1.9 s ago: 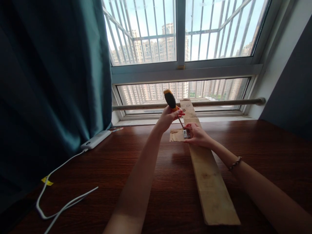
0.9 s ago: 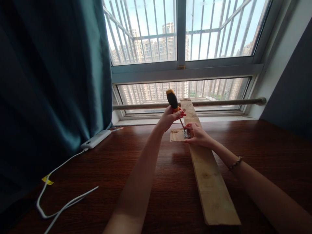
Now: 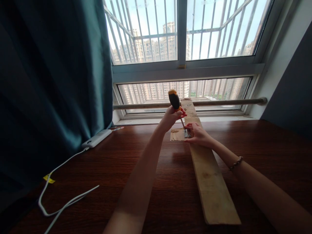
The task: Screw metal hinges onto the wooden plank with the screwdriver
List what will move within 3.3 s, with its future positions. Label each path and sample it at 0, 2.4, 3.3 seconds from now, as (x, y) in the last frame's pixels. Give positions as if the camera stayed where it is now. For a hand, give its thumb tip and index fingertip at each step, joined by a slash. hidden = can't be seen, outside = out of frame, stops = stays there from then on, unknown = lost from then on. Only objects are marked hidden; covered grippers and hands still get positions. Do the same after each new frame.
yellow and black screwdriver: (178, 110) (167, 145) hidden
small wooden piece with metal hinge: (178, 135) (178, 135) (180, 128)
left hand: (183, 113)/(183, 111) (173, 137)/(170, 135) unknown
right hand: (186, 141)/(185, 127) (185, 142)/(184, 127) (178, 147)/(172, 134)

